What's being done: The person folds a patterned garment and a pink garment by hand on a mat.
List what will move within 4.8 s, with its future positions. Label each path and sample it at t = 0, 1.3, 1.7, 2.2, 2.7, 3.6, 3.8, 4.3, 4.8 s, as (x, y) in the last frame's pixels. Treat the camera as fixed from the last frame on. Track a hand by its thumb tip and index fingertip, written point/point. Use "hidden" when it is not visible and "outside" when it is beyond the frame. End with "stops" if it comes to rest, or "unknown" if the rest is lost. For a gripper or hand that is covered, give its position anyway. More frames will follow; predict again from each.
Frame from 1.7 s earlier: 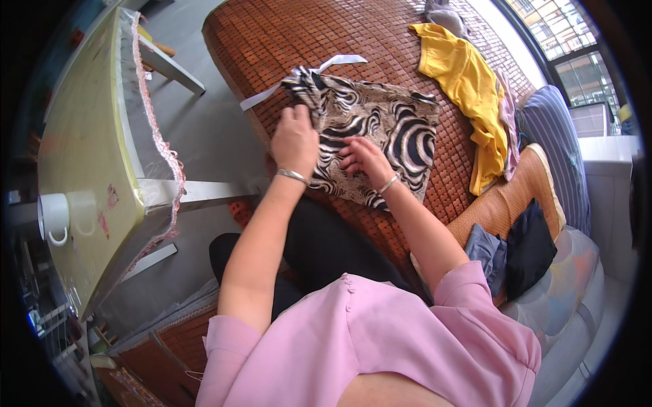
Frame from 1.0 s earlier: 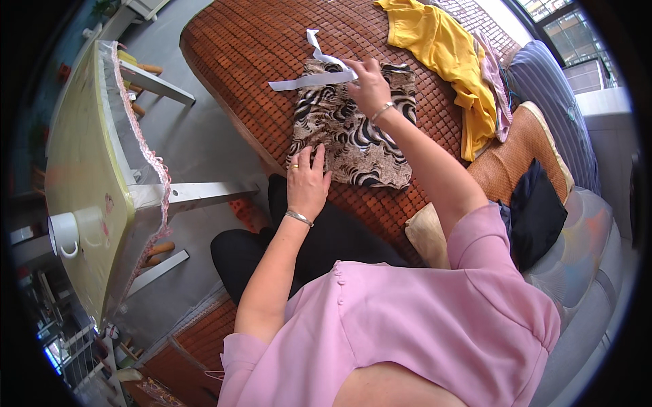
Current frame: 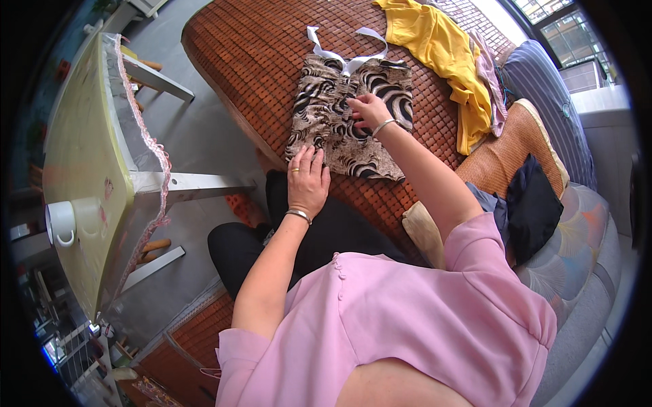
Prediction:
zebra-patterned garment with white ribbon: (351, 118) (332, 113) (329, 118) (331, 117) (338, 142) (342, 125) (345, 126) (350, 123) (354, 123)
left hand: (328, 169)/(320, 149) (254, 71)/(267, 82) (263, 112)/(238, 97) (257, 124)/(262, 95) (242, 154)/(245, 134) (288, 127)/(258, 121) (292, 139)/(260, 131) (288, 137)/(262, 139) (286, 138)/(255, 135)
right hand: (347, 100)/(353, 103) (278, 69)/(271, 78) (412, 130)/(423, 113) (399, 132)/(397, 100) (449, 137)/(441, 125) (358, 117)/(349, 98) (324, 143)/(320, 117) (325, 149)/(323, 121) (430, 129)/(438, 126)

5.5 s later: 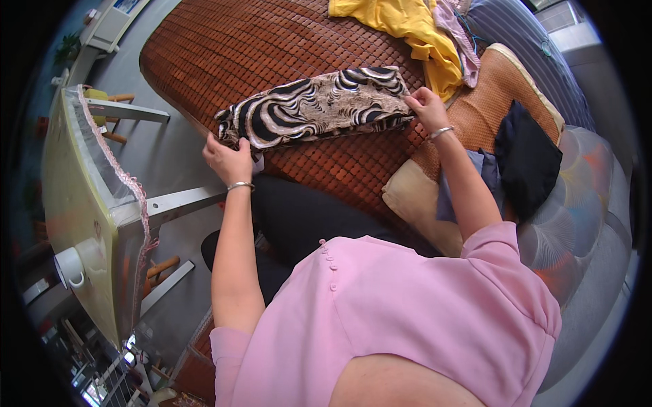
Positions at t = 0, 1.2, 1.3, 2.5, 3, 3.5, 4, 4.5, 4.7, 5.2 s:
zebra-patterned garment with white ribbon: (316, 108) (311, 111) (313, 110) (289, 111) (286, 111) (287, 112) (287, 112) (290, 116) (290, 116) (311, 110)
left hand: (245, 138)/(214, 132) (290, 130)/(270, 109) (309, 130)/(292, 104) (341, 164)/(337, 139) (332, 162)/(330, 146) (322, 158)/(318, 155) (332, 145)/(317, 121) (253, 122)/(230, 132) (247, 120)/(242, 125) (292, 111)/(273, 101)
right hand: (403, 99)/(410, 103) (389, 91)/(412, 81) (389, 91)/(412, 82) (338, 79)/(337, 67) (320, 120)/(318, 94) (335, 98)/(330, 96) (343, 91)/(333, 89) stops

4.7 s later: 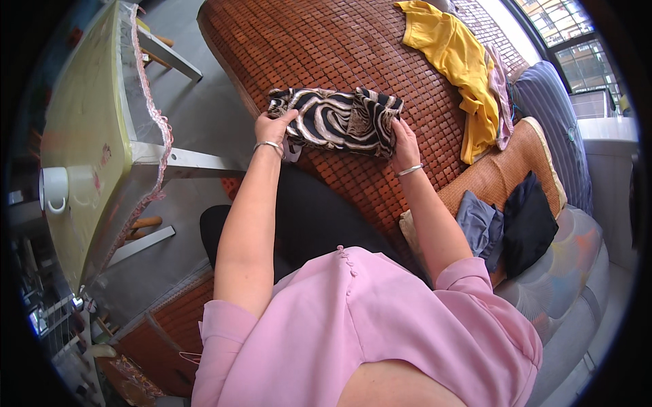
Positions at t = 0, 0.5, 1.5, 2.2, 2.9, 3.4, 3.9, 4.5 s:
zebra-patterned garment with white ribbon: (336, 120) (361, 122) (335, 116) (335, 116) (336, 119) (342, 117) (358, 118) (354, 111)
left hand: (294, 108)/(284, 111) (345, 116)/(333, 100) (369, 117)/(361, 114) (319, 112)/(304, 103) (301, 118)/(276, 124) (308, 108)/(289, 102) (367, 126)/(351, 110) (374, 134)/(374, 123)
right hand: (393, 118)/(384, 112) (390, 119)/(381, 113) (396, 121)/(388, 114) (373, 124)/(365, 119) (396, 114)/(384, 108) (391, 112)/(381, 107) (393, 112)/(381, 106) (367, 129)/(362, 113)

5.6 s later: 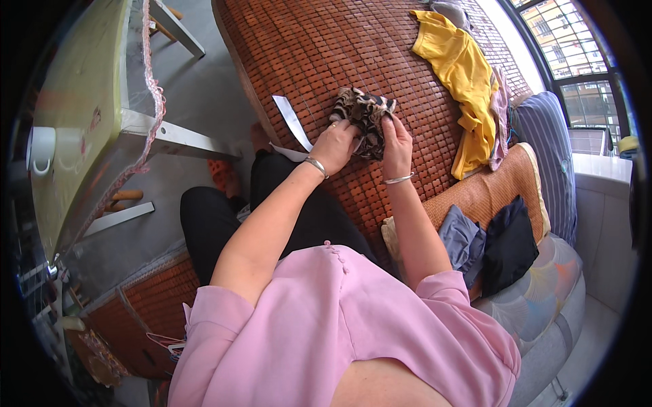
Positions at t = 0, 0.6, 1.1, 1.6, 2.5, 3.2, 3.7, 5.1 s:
zebra-patterned garment with white ribbon: (364, 119) (380, 124) (361, 111) (359, 116) (346, 129) (352, 121) (356, 116) (339, 129)
left hand: (355, 142)/(357, 132) (381, 131)/(371, 118) (379, 133)/(377, 132) (356, 154)/(361, 135) (340, 98)/(329, 111) (327, 102)/(334, 110) (355, 143)/(365, 128) (332, 130)/(322, 136)
right hand: (386, 118)/(378, 110) (418, 120)/(407, 111) (393, 130)/(387, 116) (351, 146)/(347, 130) (360, 125)/(354, 111) (355, 132)/(356, 125) (351, 146)/(348, 129) (351, 134)/(344, 114)

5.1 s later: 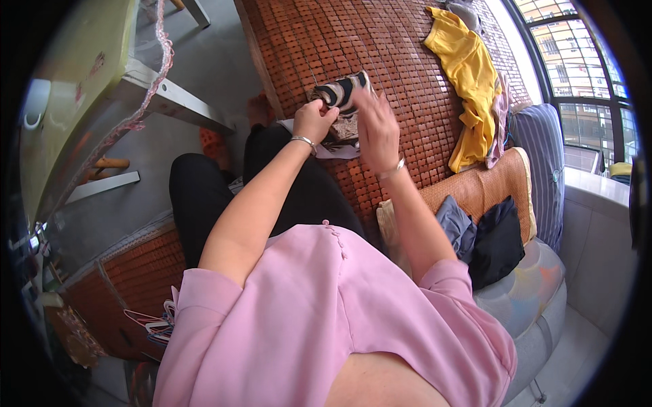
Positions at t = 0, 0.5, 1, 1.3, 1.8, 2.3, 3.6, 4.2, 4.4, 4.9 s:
zebra-patterned garment with white ribbon: (343, 109) (346, 111) (352, 102) (383, 101) (373, 127) (368, 123) (390, 123) (369, 125) (346, 129) (309, 94)
left hand: (336, 108)/(326, 114) (312, 125)/(309, 118) (315, 126)/(318, 115) (310, 125)/(315, 116) (359, 209)/(364, 203) (363, 159)/(357, 121) (335, 157)/(337, 148) (352, 127)/(355, 128) (341, 128)/(345, 123) (290, 95)/(303, 88)
right hand: (359, 113)/(355, 93) (328, 107)/(342, 77) (335, 123)/(342, 104) (413, 106)/(411, 94) (415, 116)/(428, 105) (358, 126)/(376, 103) (389, 139)/(392, 146) (379, 137)/(376, 134) (354, 150)/(357, 136) (394, 160)/(386, 149)

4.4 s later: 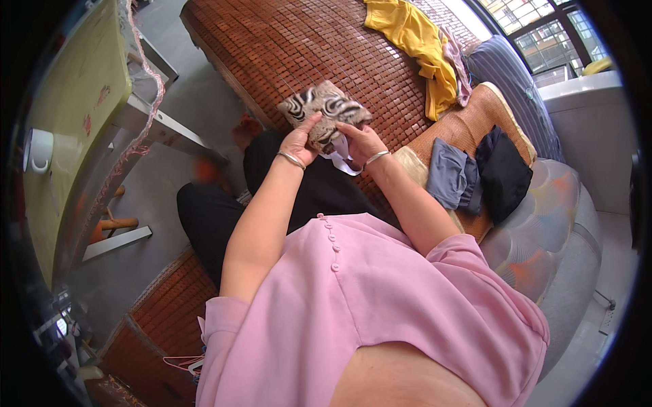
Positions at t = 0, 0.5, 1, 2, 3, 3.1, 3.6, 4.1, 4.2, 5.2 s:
zebra-patterned garment with white ribbon: (324, 114) (282, 87) (295, 87) (332, 109) stops
left hand: (319, 112)/(322, 109) (267, 92)/(277, 86) (281, 92)/(293, 85) (321, 127)/(337, 111) unknown
right hand: (337, 126)/(336, 117) (370, 113)/(361, 109) (321, 141)/(320, 140) (369, 104)/(365, 103) (366, 123)/(366, 119) (376, 125)/(384, 115) (351, 128)/(352, 122) (342, 125)/(350, 123) (342, 120)/(350, 118) (352, 111)/(351, 108)

